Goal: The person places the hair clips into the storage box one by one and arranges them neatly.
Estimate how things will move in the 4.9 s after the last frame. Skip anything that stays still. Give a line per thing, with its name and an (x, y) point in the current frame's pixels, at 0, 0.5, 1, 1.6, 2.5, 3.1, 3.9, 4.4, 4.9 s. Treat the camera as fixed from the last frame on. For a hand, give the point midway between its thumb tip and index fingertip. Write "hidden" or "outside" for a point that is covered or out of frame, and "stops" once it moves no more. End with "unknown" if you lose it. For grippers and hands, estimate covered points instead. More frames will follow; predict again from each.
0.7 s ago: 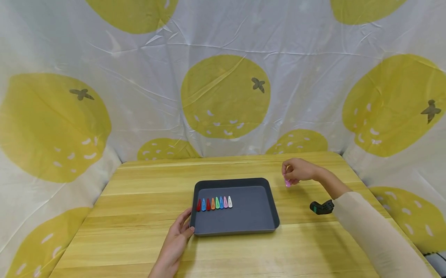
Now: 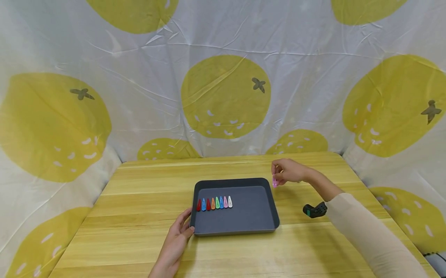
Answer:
pink hair clip: (275, 182) (263, 185) (252, 192) (242, 199) (235, 201) stops
right hand: (269, 178) (258, 181) (246, 188) (237, 195) (229, 197) (235, 193) (257, 180) (275, 174) (290, 173)

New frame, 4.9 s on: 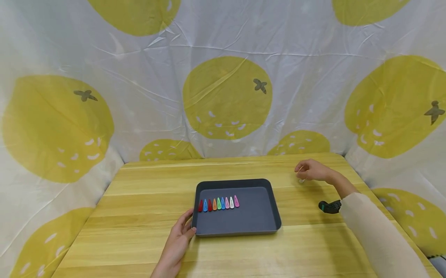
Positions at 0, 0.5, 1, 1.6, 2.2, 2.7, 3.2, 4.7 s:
white hair clip: (302, 181) (302, 181) (301, 180) (302, 178) (298, 176) (288, 175) (277, 179) (243, 201)
right hand: (292, 174) (300, 177) (298, 181) (297, 180) (294, 177) (284, 176) (273, 179) (238, 201)

